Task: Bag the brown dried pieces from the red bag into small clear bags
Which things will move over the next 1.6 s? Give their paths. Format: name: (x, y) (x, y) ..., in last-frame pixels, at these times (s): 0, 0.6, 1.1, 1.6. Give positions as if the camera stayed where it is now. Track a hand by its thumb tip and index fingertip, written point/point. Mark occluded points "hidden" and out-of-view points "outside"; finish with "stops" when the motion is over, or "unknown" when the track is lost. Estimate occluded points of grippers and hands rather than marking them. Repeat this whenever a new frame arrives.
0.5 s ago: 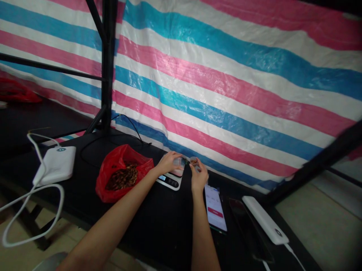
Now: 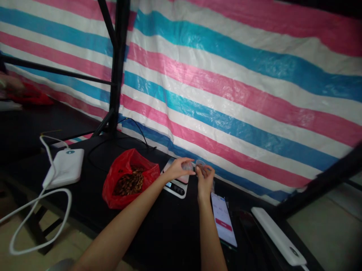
right hand: (198, 166)/(205, 164) (193, 166)/(199, 158) (194, 166)/(198, 158) (199, 167)/(203, 159)

